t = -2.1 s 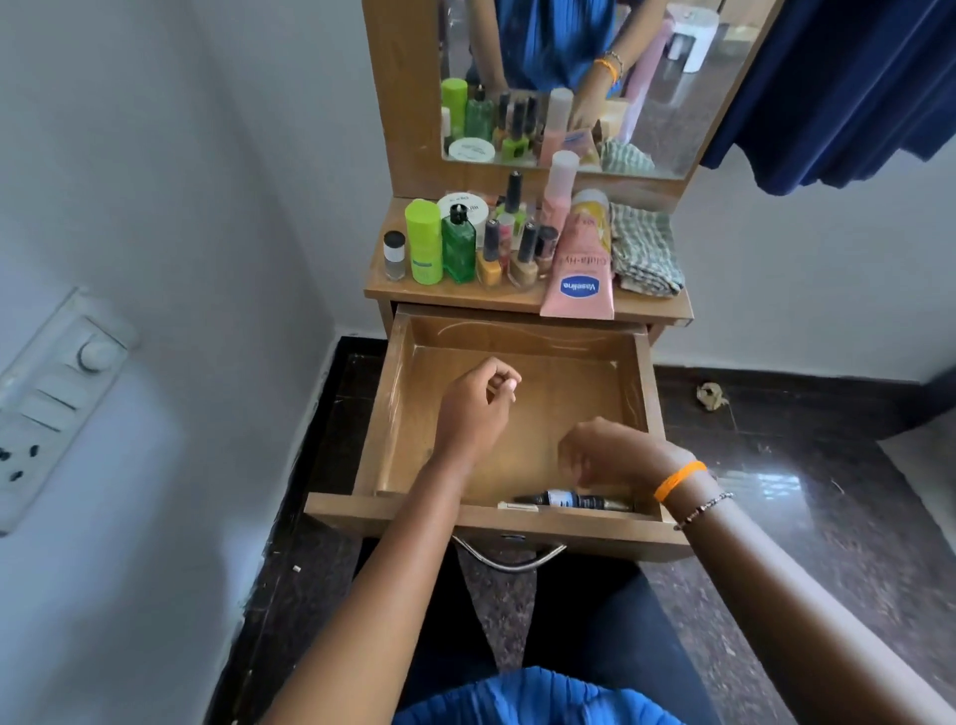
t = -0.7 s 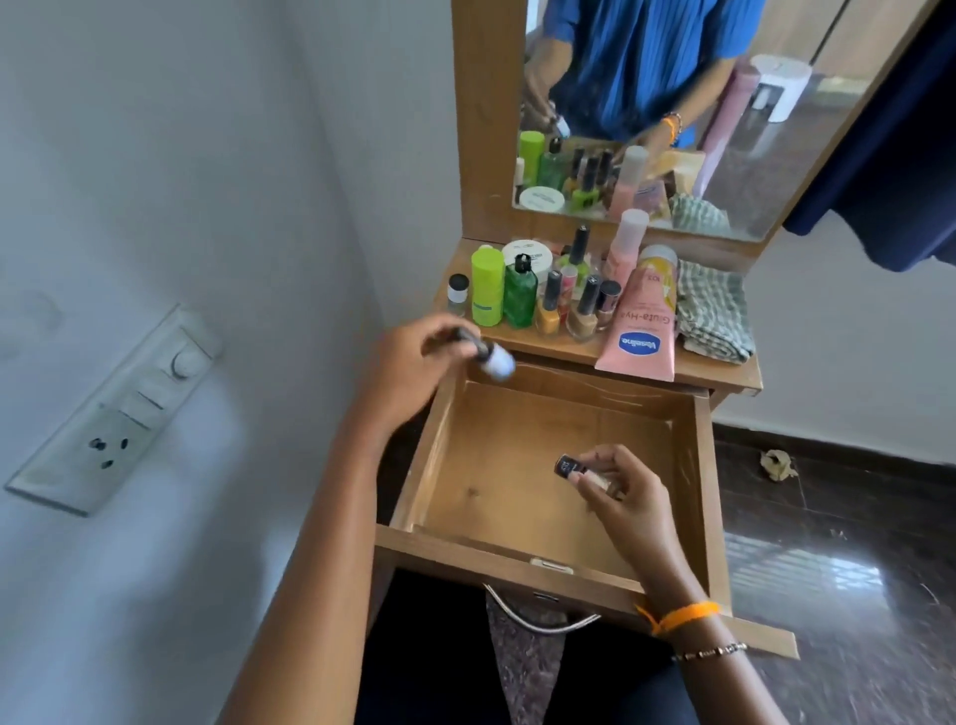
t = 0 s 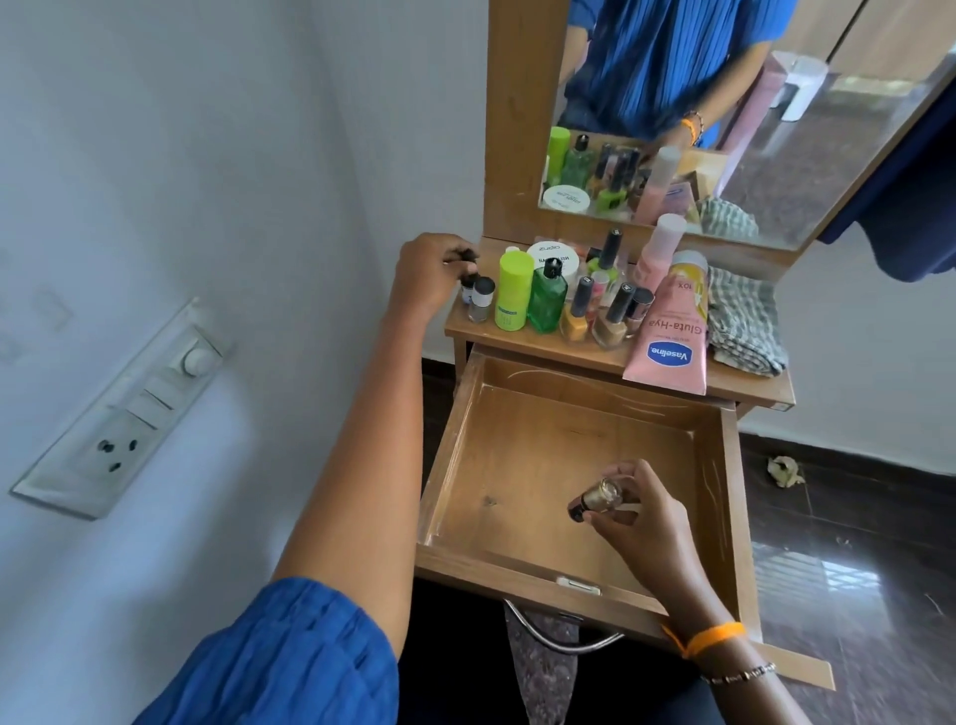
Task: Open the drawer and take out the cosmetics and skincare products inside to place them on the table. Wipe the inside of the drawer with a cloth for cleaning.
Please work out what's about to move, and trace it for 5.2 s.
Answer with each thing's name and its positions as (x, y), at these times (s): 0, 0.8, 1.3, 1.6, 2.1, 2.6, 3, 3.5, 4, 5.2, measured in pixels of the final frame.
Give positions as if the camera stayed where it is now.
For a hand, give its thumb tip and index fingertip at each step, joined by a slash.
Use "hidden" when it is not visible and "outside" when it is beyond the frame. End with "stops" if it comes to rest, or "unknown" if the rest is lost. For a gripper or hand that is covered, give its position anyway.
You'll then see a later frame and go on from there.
small glass bottle with dark cap: (596, 499) (596, 489) (528, 294) (492, 203) (495, 250) stops
checkered cloth: (745, 321) (745, 321) (745, 321) (745, 321) (745, 321) (745, 321) (745, 321) (742, 314) (779, 372) (487, 441)
left hand: (468, 270)/(473, 259) (439, 311)/(433, 281) (490, 387)/(498, 362) (492, 392)/(501, 375) (497, 405)/(506, 402) (497, 406)/(505, 404) (502, 405)/(516, 410) (594, 478)/(601, 485) (588, 478)/(595, 486) (427, 443)/(440, 423)
right hand: (586, 517)/(601, 477) (586, 497)/(604, 480) (523, 288)/(533, 273) (500, 193)/(491, 189) (499, 253)/(495, 238) (502, 210)/(500, 219) (659, 315)/(650, 308) (740, 366)/(740, 326) (759, 407)/(779, 397) (470, 458)/(501, 409)

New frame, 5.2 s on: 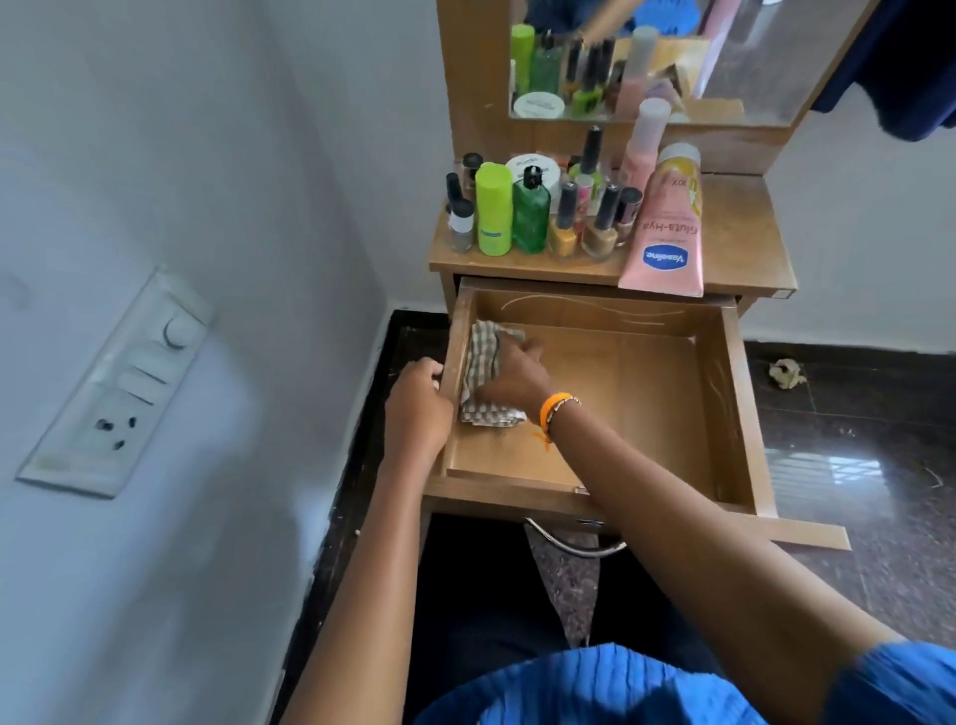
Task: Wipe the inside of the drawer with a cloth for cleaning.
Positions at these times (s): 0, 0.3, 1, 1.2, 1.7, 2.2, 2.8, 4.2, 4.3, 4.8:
checkered cloth: (488, 374) (502, 396) (481, 346) (470, 404) (476, 378) (502, 464) (572, 465) (565, 318) (505, 330) (529, 401)
left hand: (429, 382)/(439, 361) (420, 386)/(434, 366) (422, 381)/(444, 366) (430, 373)/(442, 363) (441, 371)/(443, 364) (442, 373)/(444, 365) (444, 371)/(447, 356) (476, 394)/(444, 316) (483, 390)/(445, 316) (492, 391)/(448, 319)
right hand: (474, 392)/(499, 341) (496, 396)/(492, 387) (479, 342)/(485, 320) (472, 396)/(471, 362) (471, 372)/(478, 337) (525, 452)/(478, 460) (564, 440)/(547, 453) (586, 317)/(622, 326) (505, 328)/(523, 316) (518, 371)/(485, 375)

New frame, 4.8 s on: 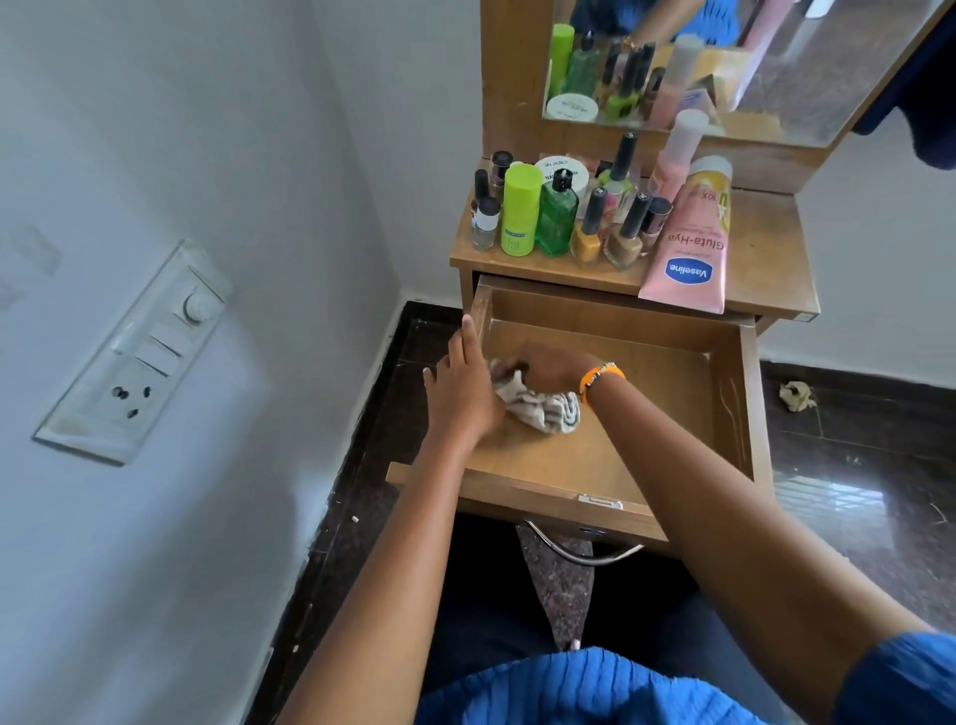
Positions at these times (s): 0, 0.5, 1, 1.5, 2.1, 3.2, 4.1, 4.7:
checkered cloth: (538, 404) (525, 351) (483, 437) (600, 471) (541, 325) hidden (747, 396) (731, 369)
left hand: (502, 390)/(464, 315) (460, 318)/(469, 319) (447, 317)/(469, 316) (491, 374)/(462, 313) (463, 390)/(462, 315) (589, 440)/(594, 425) (588, 447)/(591, 447) (586, 449)/(588, 444)
right hand: (530, 372)/(496, 374) (539, 348)/(509, 330) (472, 437)/(481, 402) (566, 455)/(581, 462) (563, 379)/(539, 362) unknown

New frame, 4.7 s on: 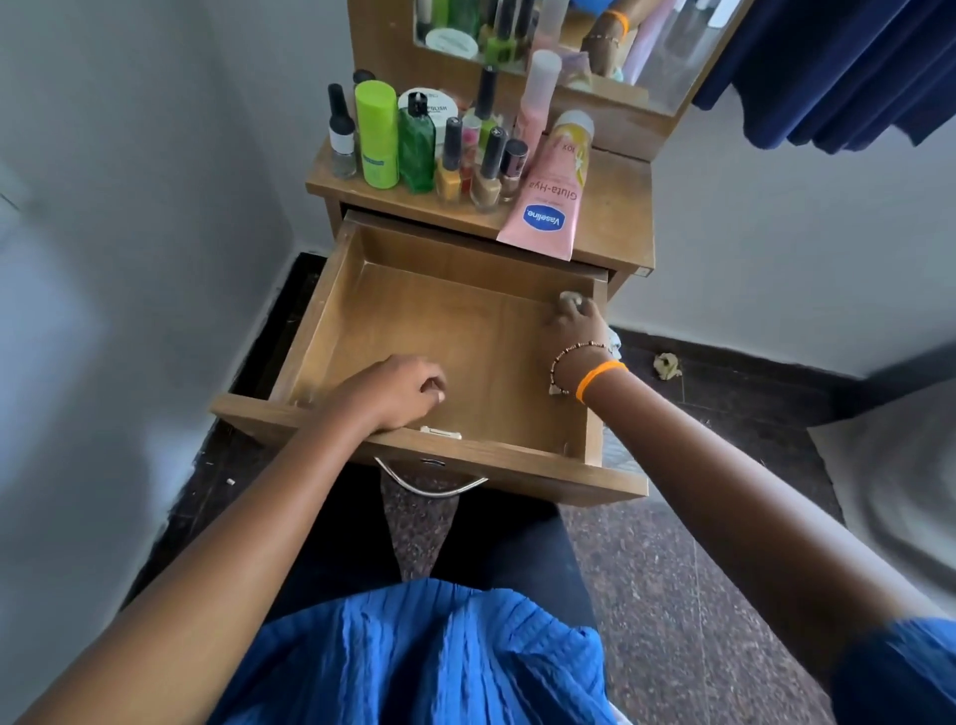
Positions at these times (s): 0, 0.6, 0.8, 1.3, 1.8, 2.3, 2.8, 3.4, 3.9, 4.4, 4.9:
checkered cloth: (586, 321) (557, 442) (487, 398) (522, 435) (503, 429) (364, 410) (493, 366) (389, 299) (352, 383) (403, 325) (314, 314)
left hand: (442, 390)/(448, 387) (446, 380)/(453, 378) (428, 347)/(438, 361) (420, 341)/(432, 358) (386, 327)/(412, 332) (254, 371)/(278, 325) (314, 325)/(289, 285) (300, 354)/(301, 326) (309, 351)/(300, 321) (269, 353)/(244, 292) (283, 345)/(266, 305)
right hand: (555, 355)/(559, 331) (534, 419)/(541, 424) (485, 374)/(483, 384) (521, 428)/(496, 426) (492, 422)/(471, 425) (343, 397)/(332, 393) (482, 346)/(463, 338) (363, 326)/(368, 267) (370, 391)/(340, 385) (426, 321)/(394, 308) (335, 321)/(289, 300)

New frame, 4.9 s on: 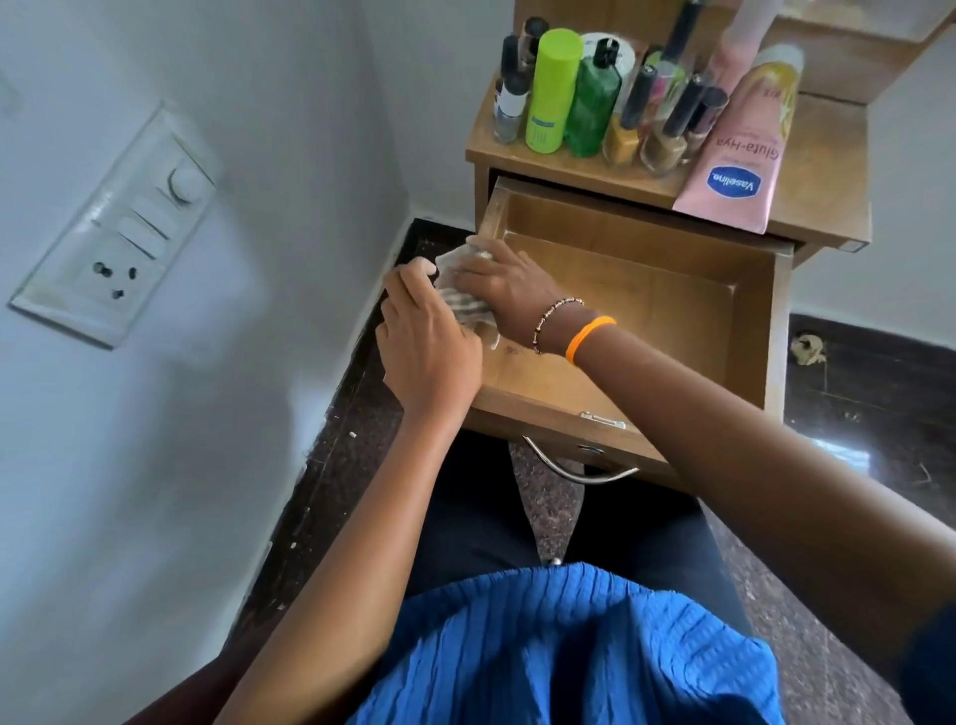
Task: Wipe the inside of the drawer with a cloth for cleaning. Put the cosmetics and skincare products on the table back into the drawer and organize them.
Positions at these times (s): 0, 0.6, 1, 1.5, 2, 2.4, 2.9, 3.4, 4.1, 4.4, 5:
checkered cloth: (465, 287) (482, 207) (615, 229) (604, 237) (706, 251) (758, 279) (783, 415) (816, 455) (682, 332) (729, 346) (817, 155)
left hand: (443, 319)/(432, 279) (453, 315)/(450, 318) (468, 316)/(467, 329) (559, 339)/(555, 342) (550, 347)/(549, 358) (541, 349)/(549, 361) (543, 348)/(548, 361) (548, 345)/(553, 358) (676, 310)/(688, 302) (700, 308)/(725, 316) (705, 276)/(731, 283)
right hand: (484, 295)/(442, 273) (511, 232)/(493, 210) (633, 279)/(620, 268) (616, 304)/(618, 216) (740, 265)/(727, 251) (765, 311)/(760, 257) (767, 422)/(750, 386) (821, 432)/(780, 442) (747, 312)/(735, 294) (726, 336)/(725, 318) (831, 143)/(820, 157)

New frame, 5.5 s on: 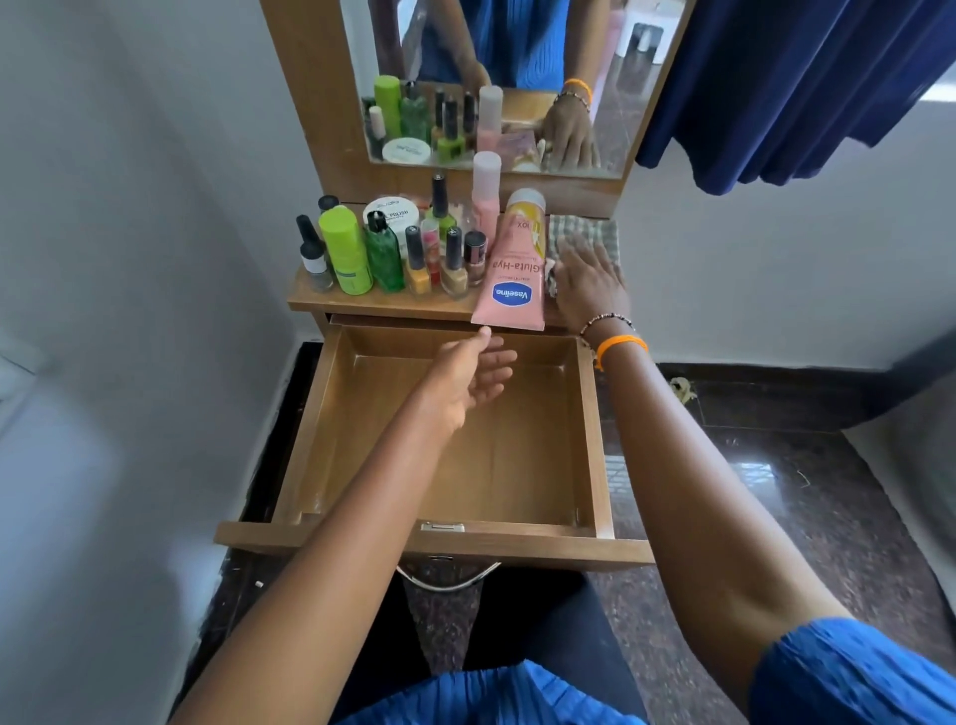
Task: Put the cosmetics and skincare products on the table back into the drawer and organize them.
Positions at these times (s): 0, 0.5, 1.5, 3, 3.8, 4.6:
pink Vaseline tube: (515, 266) (517, 264) (505, 422) (520, 450) stops
slim pink bottle with pale cap: (485, 194) (485, 194) (485, 194) (485, 194) (508, 206) (464, 399)
left hand: (486, 330)/(507, 342) (486, 311)/(498, 312) (487, 488)/(491, 468) (478, 404)/(491, 375) (438, 337)/(455, 327) (435, 405)/(434, 394)
right hand: (562, 262)/(562, 235) (562, 249)/(557, 229) (499, 447)/(535, 416) (547, 410)/(530, 389) (533, 212)/(517, 199) (497, 371)/(517, 379)

